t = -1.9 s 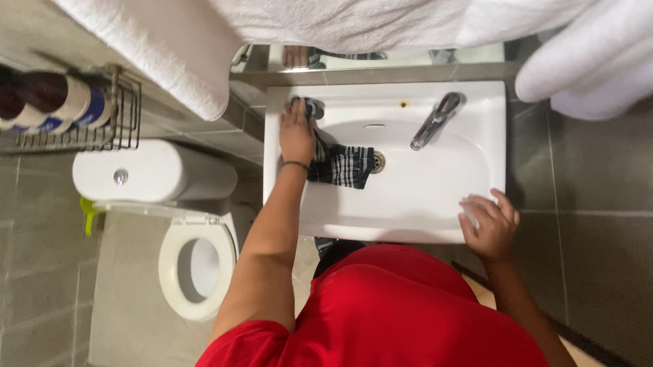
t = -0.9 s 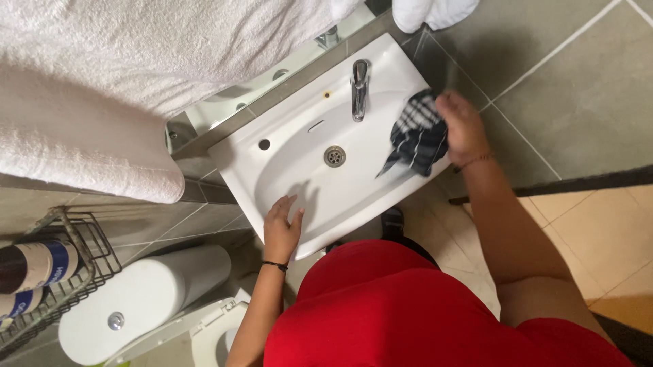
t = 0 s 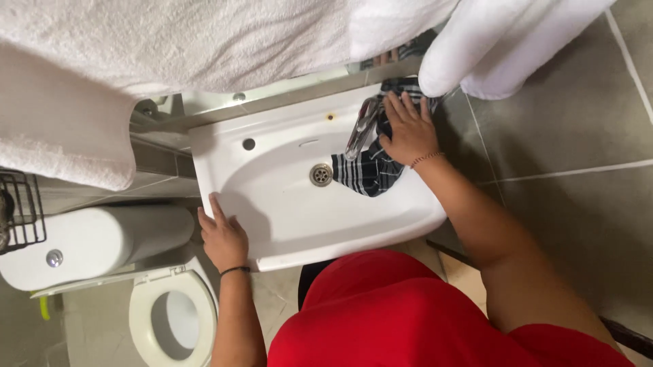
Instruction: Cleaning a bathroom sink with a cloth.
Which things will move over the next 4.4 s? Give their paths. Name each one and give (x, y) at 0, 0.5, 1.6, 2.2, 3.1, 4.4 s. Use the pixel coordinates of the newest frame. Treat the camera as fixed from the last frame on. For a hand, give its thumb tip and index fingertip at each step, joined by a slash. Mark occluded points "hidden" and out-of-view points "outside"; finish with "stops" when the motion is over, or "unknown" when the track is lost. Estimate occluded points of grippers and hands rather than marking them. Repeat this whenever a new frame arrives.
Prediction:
black and white plaid cloth: (383, 153) (385, 148) (386, 157) (292, 216) (291, 108) (425, 155)
left hand: (238, 215)/(211, 193) (225, 212)/(203, 191) (225, 213)/(204, 192) (298, 222)/(290, 189) (326, 123)/(329, 100) (255, 221)/(227, 201)
right hand: (386, 134)/(391, 97) (392, 131)/(392, 93) (396, 142)/(398, 106) (303, 213)/(304, 192) (351, 203)/(361, 194) (414, 134)/(436, 115)

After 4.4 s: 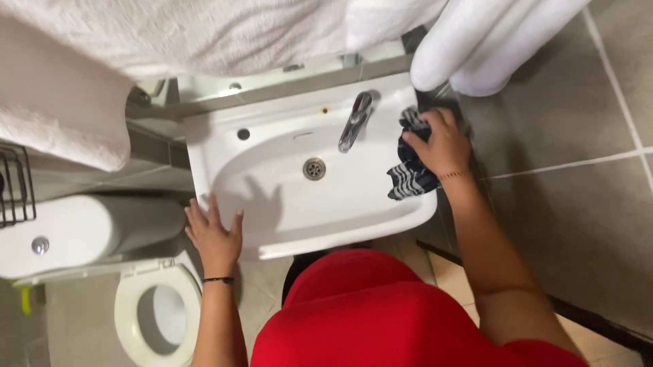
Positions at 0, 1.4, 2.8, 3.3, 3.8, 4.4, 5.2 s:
black and white plaid cloth: (415, 158) (405, 149) (254, 167) (266, 162) (298, 154) (290, 164) (238, 168)
left hand: (248, 215)/(223, 194) (244, 239)/(234, 226) (234, 233)/(215, 201) (227, 226)/(213, 193) stops
right hand: (405, 137)/(427, 120) (389, 112)/(388, 107) (223, 187)/(210, 168) (242, 159)/(236, 141) (270, 138)/(268, 128) (286, 136)/(290, 119) (212, 155)/(206, 147)

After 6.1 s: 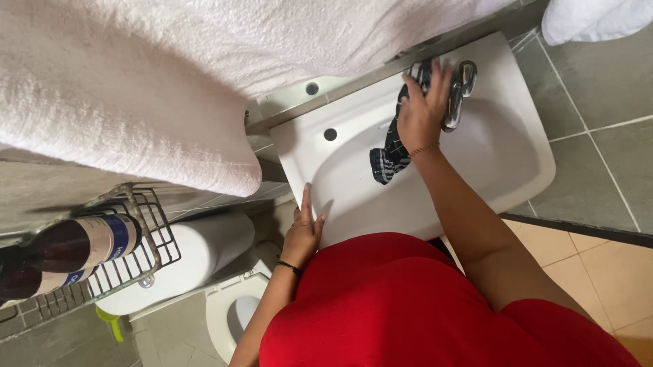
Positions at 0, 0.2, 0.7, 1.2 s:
black and white plaid cloth: (401, 131) (401, 128) (398, 135) (385, 137)
right hand: (402, 99)/(407, 76) (388, 111)/(405, 78) (392, 105)/(396, 70) (358, 120)/(363, 91)

